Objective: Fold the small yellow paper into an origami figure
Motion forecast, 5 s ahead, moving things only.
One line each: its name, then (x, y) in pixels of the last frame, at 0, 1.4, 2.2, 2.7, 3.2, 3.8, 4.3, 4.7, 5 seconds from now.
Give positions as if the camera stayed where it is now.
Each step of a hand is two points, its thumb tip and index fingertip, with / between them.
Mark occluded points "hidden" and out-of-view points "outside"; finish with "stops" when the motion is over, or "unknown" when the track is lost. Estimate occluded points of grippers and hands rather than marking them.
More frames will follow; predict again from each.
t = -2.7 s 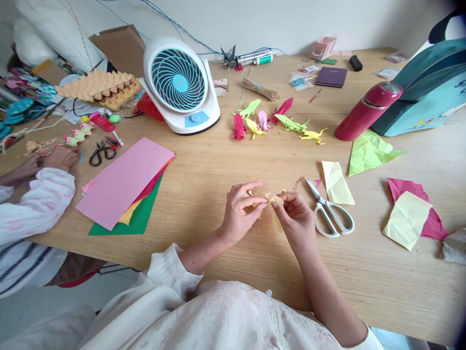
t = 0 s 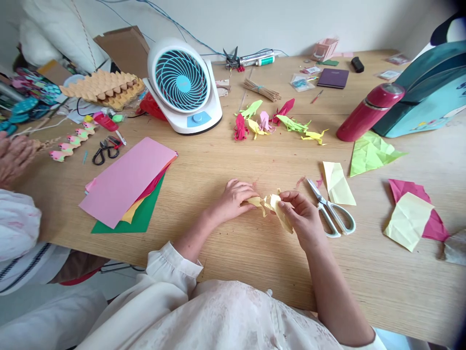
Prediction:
left hand: (256, 206)/(260, 198) (255, 206)/(260, 198) (259, 210)/(264, 199) (259, 210)/(264, 200) (258, 203)/(261, 201) (256, 209)/(262, 205) (258, 208)/(264, 207) (266, 213)/(263, 210) (265, 208)/(263, 210)
right hand: (278, 202)/(280, 198) (271, 212)/(264, 204) (270, 211)/(266, 202) (268, 213)/(269, 204) (269, 213)/(268, 203) stops

